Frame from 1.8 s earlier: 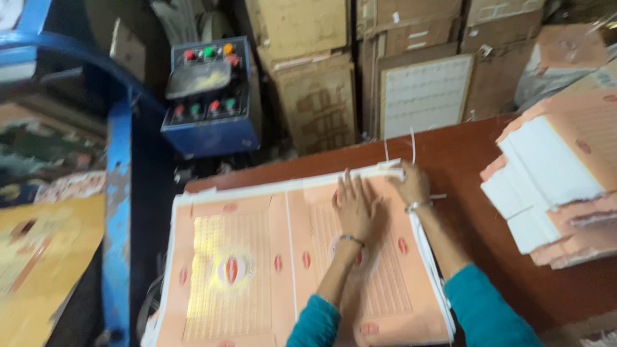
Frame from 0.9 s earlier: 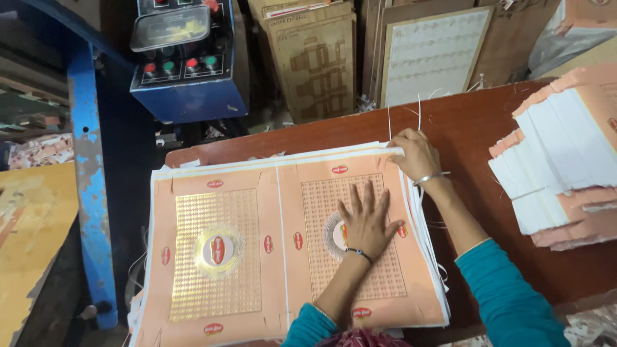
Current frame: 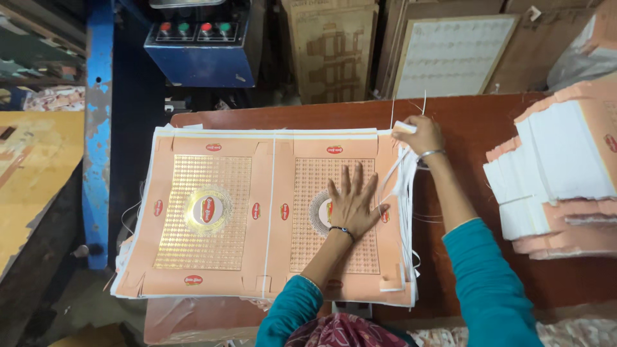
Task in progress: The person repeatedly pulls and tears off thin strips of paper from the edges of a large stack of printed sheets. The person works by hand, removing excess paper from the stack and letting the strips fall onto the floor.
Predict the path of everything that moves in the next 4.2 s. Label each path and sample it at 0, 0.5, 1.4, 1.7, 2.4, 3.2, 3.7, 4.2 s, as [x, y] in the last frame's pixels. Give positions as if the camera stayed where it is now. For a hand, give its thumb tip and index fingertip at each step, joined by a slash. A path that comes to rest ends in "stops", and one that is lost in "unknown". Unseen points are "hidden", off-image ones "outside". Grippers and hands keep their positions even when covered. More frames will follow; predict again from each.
bunch of thin white paper strips: [405, 173] [408, 187] [407, 200] [410, 201] [441, 200] [394, 187] [408, 201] [410, 204]
right hand: [395, 135]/[404, 127] [394, 130]/[398, 130] [383, 137]/[390, 135] [383, 135]/[391, 130] [444, 137]/[438, 133] [400, 129]/[403, 129] [398, 137]/[395, 133] [391, 136]/[390, 132]

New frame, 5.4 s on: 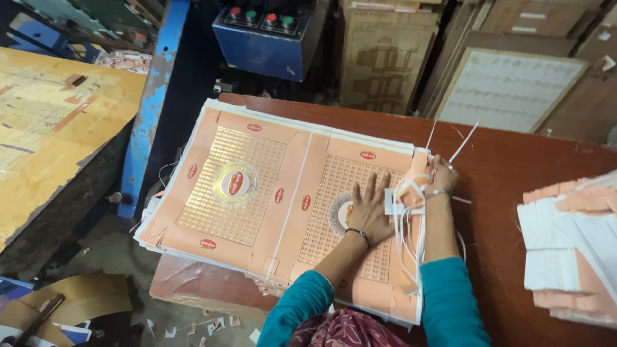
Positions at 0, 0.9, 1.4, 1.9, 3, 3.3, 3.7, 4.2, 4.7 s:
bunch of thin white paper strips: [410, 217] outside [400, 334] [387, 315] [406, 333] [423, 345] [406, 324] [408, 301] outside
left hand: [408, 219]/[396, 186] [401, 233]/[399, 198] [375, 267]/[375, 235] [371, 266]/[373, 234] [373, 266]/[373, 233] [373, 267]/[374, 234] [375, 267]/[376, 234] [375, 265]/[374, 232] [374, 270]/[374, 237]
right hand: [436, 150]/[434, 151] outside [421, 299]/[423, 300] [422, 300]/[410, 290] [429, 290]/[428, 291] outside [411, 296]/[420, 299] [418, 302]/[413, 296] outside

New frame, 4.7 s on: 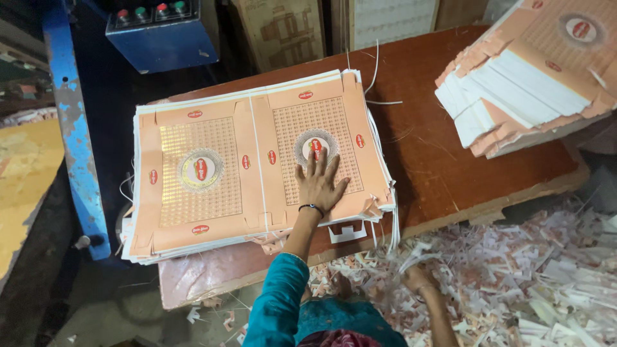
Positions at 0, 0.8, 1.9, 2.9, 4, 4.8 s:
left hand: [348, 179]/[336, 155] [348, 182]/[336, 157] [347, 181]/[336, 157] [245, 221]/[252, 208] [254, 211]/[258, 192] [250, 209]/[256, 193]
right hand: [396, 273]/[402, 267] [398, 215]/[398, 223] [400, 255]/[403, 241] [261, 239]/[254, 230] [258, 245]/[251, 246] [264, 218]/[264, 225]

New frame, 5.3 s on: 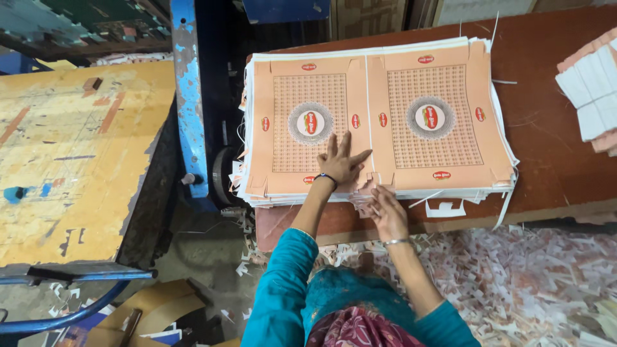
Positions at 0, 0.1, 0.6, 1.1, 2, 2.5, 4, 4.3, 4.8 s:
left hand: [363, 167]/[370, 151] [364, 166]/[369, 151] [363, 167]/[369, 150] [363, 167]/[368, 151] [367, 169]/[370, 152] [367, 166]/[370, 148] [359, 202]/[374, 169] [355, 207]/[371, 167] [351, 198]/[365, 174]
right hand: [383, 198]/[380, 190] [382, 191]/[379, 186] [351, 254]/[347, 258] [365, 198]/[365, 204] [352, 242]/[349, 236] [380, 185]/[377, 185] [379, 188]/[381, 194] [360, 222]/[358, 211] [375, 196]/[374, 183]

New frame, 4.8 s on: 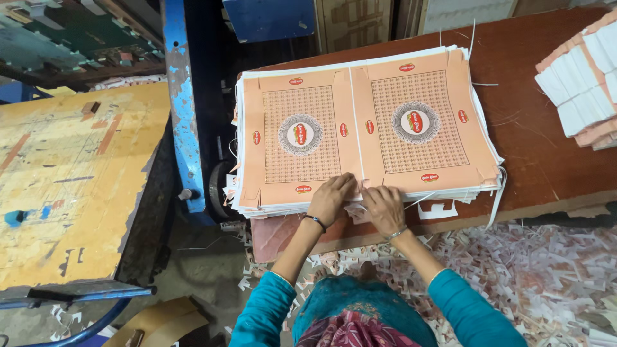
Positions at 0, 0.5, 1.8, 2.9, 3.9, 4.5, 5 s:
left hand: [340, 203]/[352, 179] [342, 207]/[353, 177] [346, 192]/[354, 179] stops
right hand: [363, 200]/[361, 187] [356, 226]/[359, 226] [358, 200]/[352, 192] [364, 190]/[364, 190] [358, 256]/[365, 249] [361, 188]/[353, 194] [362, 247]/[371, 244]

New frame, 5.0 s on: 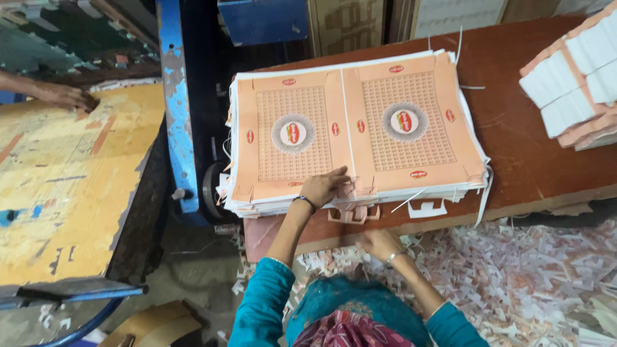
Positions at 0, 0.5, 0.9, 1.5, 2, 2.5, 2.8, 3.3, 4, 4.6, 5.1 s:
right hand: [353, 243]/[362, 241] [355, 190]/[352, 198] [346, 201]/[349, 199] [347, 187]/[350, 201] [354, 206]/[354, 189] [351, 189]/[355, 187] [347, 198]/[344, 194] [355, 238]/[346, 222] [354, 197]/[349, 191] [353, 187]/[355, 188] [351, 210]/[349, 198]

